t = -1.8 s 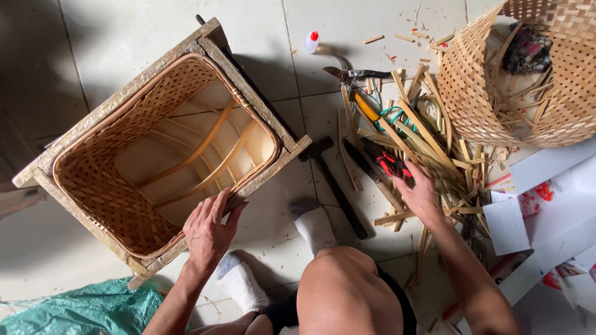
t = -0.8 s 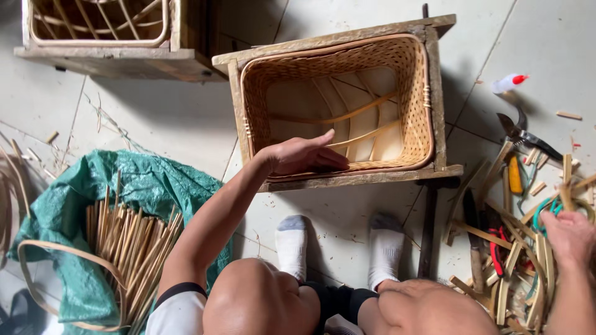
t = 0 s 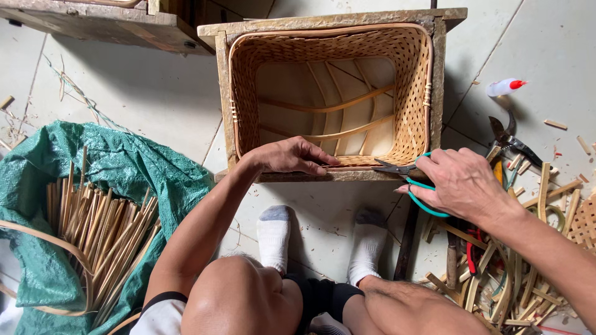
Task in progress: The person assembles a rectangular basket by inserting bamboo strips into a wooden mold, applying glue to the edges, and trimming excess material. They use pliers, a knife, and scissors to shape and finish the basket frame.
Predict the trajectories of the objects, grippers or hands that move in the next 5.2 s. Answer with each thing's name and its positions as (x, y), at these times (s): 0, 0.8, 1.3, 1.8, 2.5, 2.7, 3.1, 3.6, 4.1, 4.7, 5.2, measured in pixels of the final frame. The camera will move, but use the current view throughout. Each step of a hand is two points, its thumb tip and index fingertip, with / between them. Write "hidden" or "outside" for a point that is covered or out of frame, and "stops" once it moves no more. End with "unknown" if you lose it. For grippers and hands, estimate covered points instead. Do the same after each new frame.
teal-handled scissors: (414, 177) (407, 173) (410, 173) (402, 167) (397, 169) (396, 170) (395, 170) (395, 164) (386, 168) (377, 167) (375, 170)
left hand: (324, 173)/(337, 163) (322, 171)/(334, 161) (322, 169)/(330, 159) (319, 168)/(329, 160) (320, 167)/(328, 160) (320, 168)/(329, 160) (320, 168)/(327, 162) (318, 167)/(325, 161) (317, 168)/(324, 163) (314, 170)/(318, 163) (280, 184)/(277, 164)
right hand: (402, 191)/(430, 173) (399, 186)/(429, 176) (401, 184)/(431, 173) (389, 186)/(416, 160) (385, 186)/(415, 171) (385, 184)/(416, 171) (385, 185)/(415, 172) (385, 184)/(409, 157) (378, 185)/(405, 169) (370, 187)/(392, 162) (368, 188)/(388, 164)

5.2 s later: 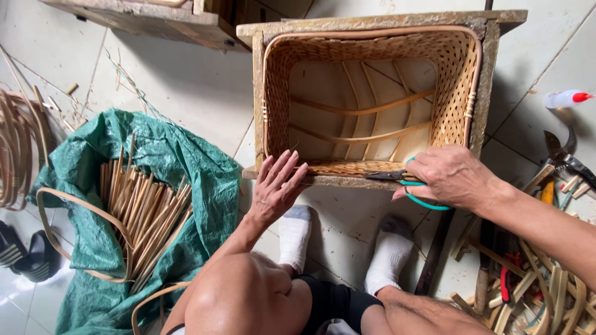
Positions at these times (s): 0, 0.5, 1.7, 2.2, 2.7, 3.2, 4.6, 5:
teal-handled scissors: (407, 179) (400, 174) (377, 168) (371, 166) (359, 167) (360, 167) (354, 167) (373, 158)
left hand: (307, 184)/(305, 163) (305, 181)/(305, 161) (304, 178)/(306, 159) (304, 177)/(305, 157) (303, 176)/(306, 156) (291, 178)/(289, 160) stops
right hand: (397, 197)/(422, 174) (389, 196)/(414, 171) (369, 189)/(393, 163) (362, 189)/(385, 165) (352, 187)/(376, 162) (351, 188)/(375, 164) (346, 187)/(367, 162) (365, 177)/(388, 160)

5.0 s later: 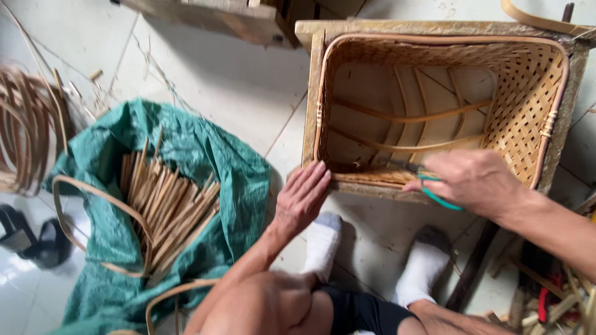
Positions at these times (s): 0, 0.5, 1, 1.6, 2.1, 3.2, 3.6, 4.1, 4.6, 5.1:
wooden mold with woven basket: (436, 112) (436, 112) (436, 112) (436, 112) (436, 112) (436, 112) (436, 112) (436, 112) (436, 112) (441, 124)
teal-handled scissors: (424, 175) (399, 186) (397, 186) (390, 181) (385, 186) (380, 184) (374, 183) (373, 186) (530, 200) (587, 287)
left hand: (325, 186)/(327, 169) (324, 186)/(326, 168) (324, 187)/(324, 170) (323, 188)/(324, 170) (323, 187)/(323, 171) (324, 191)/(313, 167) (324, 192)/(311, 168) (324, 193)/(308, 167) (354, 199)/(348, 169) (369, 207)/(371, 178)
right hand: (413, 196)/(441, 178) (391, 206)/(416, 180) (389, 206)/(416, 185) (382, 207)/(404, 177) (376, 205)/(403, 186) (373, 207)/(396, 180) (366, 204)/(391, 180) (365, 204)/(390, 183) (494, 209)/(534, 179) (568, 264)/(574, 273)

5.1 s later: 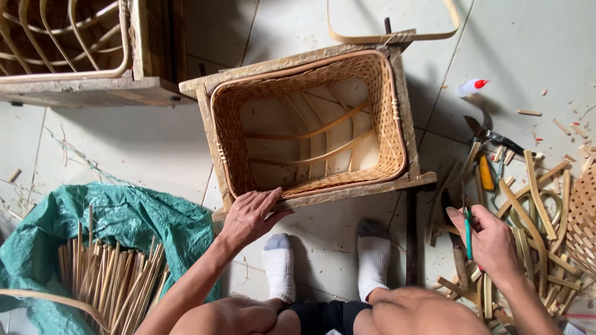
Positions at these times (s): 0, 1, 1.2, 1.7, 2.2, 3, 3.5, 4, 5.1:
wooden mold with woven basket: (307, 128) (307, 128) (307, 128) (307, 128) (307, 128) (307, 128) (307, 128) (307, 126) (311, 140)
teal-handled scissors: (467, 225) (387, 190) (375, 184) (374, 187) (421, 224) (499, 213) stops
rectangular bamboo hoop: (393, 14) (393, 14) (393, 14) (393, 14) (393, 14) (393, 14) (370, 56) (344, 106) (289, 135)
left hand: (286, 212)/(278, 186) (354, 192)/(362, 175) (345, 184)/(351, 176) (339, 182)/(340, 177) (313, 182)/(313, 179) (259, 216)/(252, 191) (232, 173)/(188, 153) (231, 177)/(213, 165) (285, 193)/(270, 203)
right hand: (449, 212)/(458, 218) (377, 212)/(398, 177) (368, 210)/(388, 175) (369, 215)/(383, 172) (411, 231)/(420, 214) (485, 124)/(483, 116) unknown

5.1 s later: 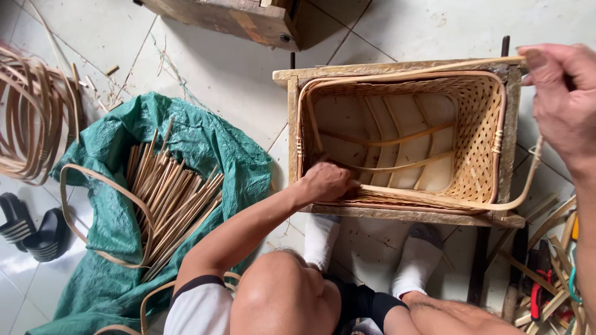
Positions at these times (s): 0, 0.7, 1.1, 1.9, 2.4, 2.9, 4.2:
wooden mold with woven basket: (399, 142) (408, 150) (406, 148) (399, 151) stops
rectangular bamboo hoop: (424, 135) (424, 151) (421, 151) (402, 150) (396, 151) (388, 156) (390, 158)
left hand: (354, 186)/(333, 190) (394, 126)/(401, 97) (392, 121)/(412, 103) (381, 142)/(396, 121) (385, 142)/(395, 127) (365, 125)/(380, 104) (326, 206)/(322, 208)
right hand: (533, 63)/(521, 62) (523, 136)/(535, 116) (512, 135)/(515, 146) (488, 124)/(504, 147) (474, 111)/(536, 59) (469, 124)/(537, 82) (354, 208)/(376, 208)

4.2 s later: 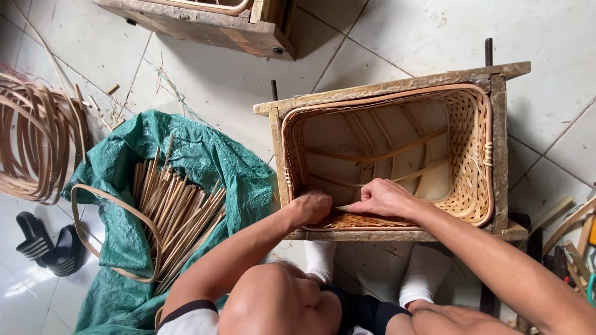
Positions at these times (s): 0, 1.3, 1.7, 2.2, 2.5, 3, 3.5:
wooden mold with woven basket: (387, 156) (387, 156) (387, 153) (392, 144) (394, 143) (403, 138) (404, 110)
rectangular bamboo hoop: (386, 156) (392, 153) (387, 151) (391, 142) (394, 141) (403, 137) (403, 110)
left hand: (326, 208)/(322, 209) (333, 174)/(319, 147) (297, 150)/(282, 132) (305, 134)/(291, 133) (307, 134)/(290, 124) (304, 134)/(291, 128) (344, 57)/(325, 12)
right hand: (351, 211)/(374, 209) (428, 196)/(434, 165) (489, 176)/(494, 175) (480, 166)/(492, 158) (483, 173)/(502, 146) (496, 189)/(495, 178) (541, 201)/(560, 181)

